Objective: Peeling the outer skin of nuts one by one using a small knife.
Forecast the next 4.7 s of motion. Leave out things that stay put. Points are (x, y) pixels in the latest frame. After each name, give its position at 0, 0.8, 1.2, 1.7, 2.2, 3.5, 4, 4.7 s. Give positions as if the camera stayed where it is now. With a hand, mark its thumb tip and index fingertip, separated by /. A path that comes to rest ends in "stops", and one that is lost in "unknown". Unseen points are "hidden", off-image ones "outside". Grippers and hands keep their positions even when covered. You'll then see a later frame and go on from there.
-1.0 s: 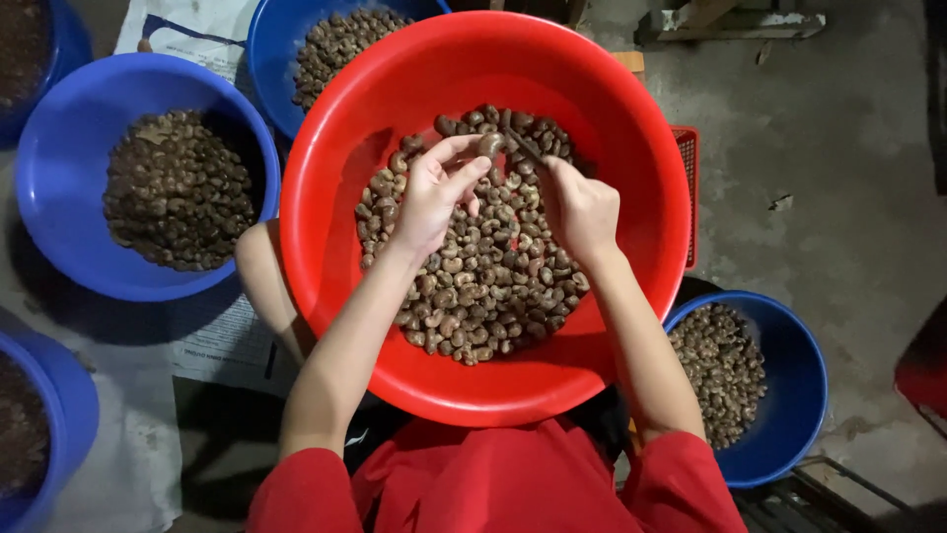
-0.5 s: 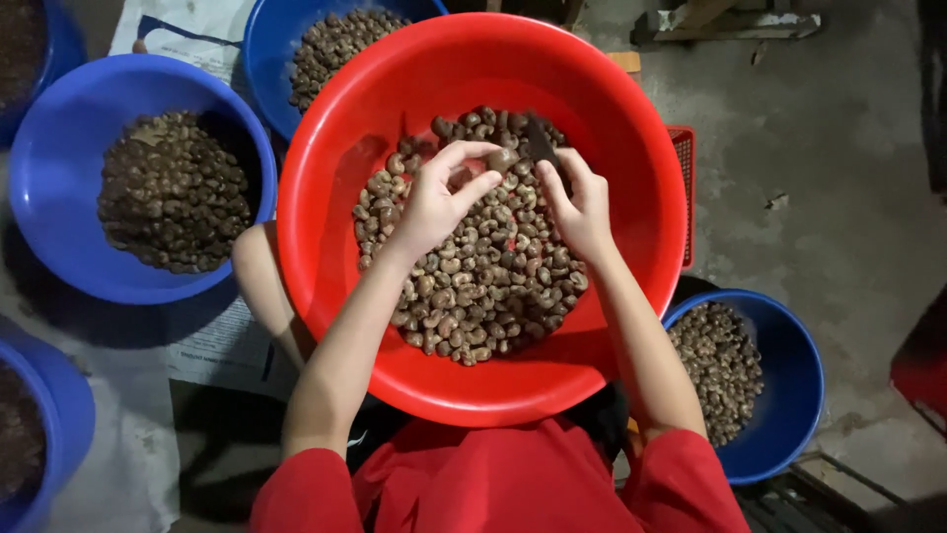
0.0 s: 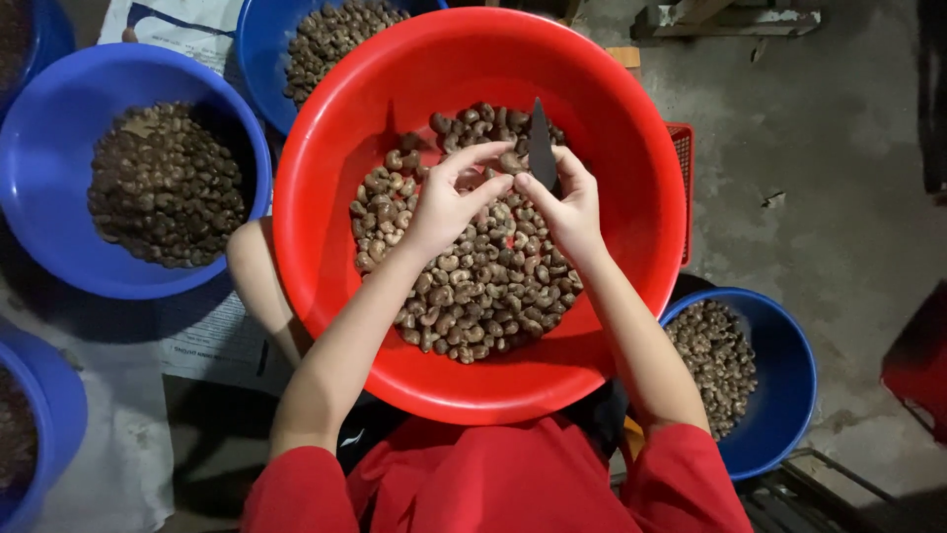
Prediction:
small dark knife: (542, 151) (529, 157) (525, 156) (531, 153) (545, 151) (565, 152) (722, 146) (686, 100)
brown cashew nut: (512, 163) (492, 160) (487, 161) (495, 164) (513, 179) (505, 178) hidden hidden
left hand: (511, 180)/(509, 147) (502, 173)/(502, 163) (494, 173)/(478, 153) (499, 177)/(487, 156) (515, 199)/(508, 171) (502, 190)/(496, 172) (462, 189)/(456, 185) (537, 231)/(533, 229)
right hand: (507, 175)/(521, 161) (534, 167)/(527, 162) (533, 167)/(534, 159) (538, 165)/(534, 166) (519, 182)/(531, 161) (554, 166)/(549, 159) (693, 152)/(704, 152) (667, 109)/(664, 114)

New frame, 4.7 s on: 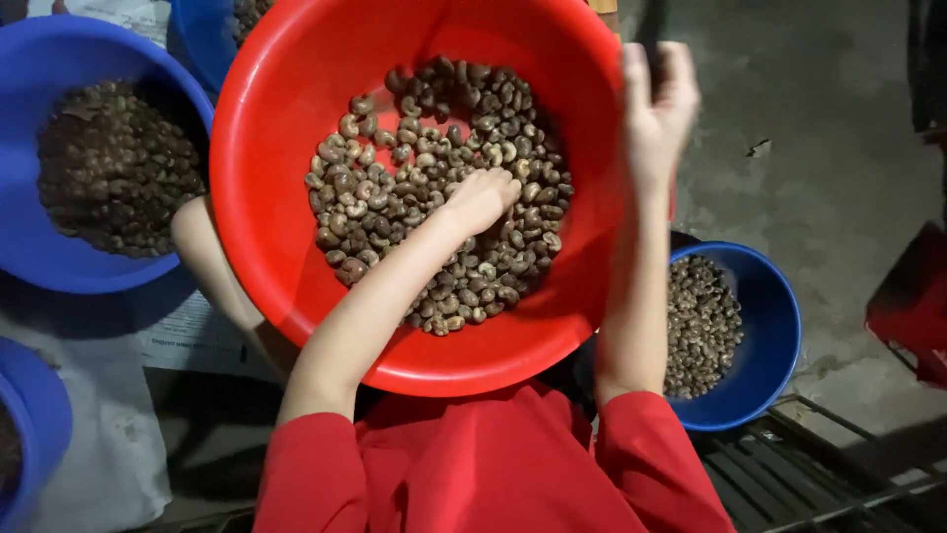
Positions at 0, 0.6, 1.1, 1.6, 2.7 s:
small dark knife: (651, 41) (488, 110) (473, 136) (479, 136) (489, 126)
left hand: (510, 197)/(507, 195) (443, 131)/(433, 103) (438, 132)/(423, 110) (433, 132)/(418, 115) (447, 136)/(455, 138)
right hand: (632, 53)/(629, 59) (495, 122)/(490, 123) (491, 150)/(489, 138) (493, 150)/(489, 140) (499, 137)/(496, 130)

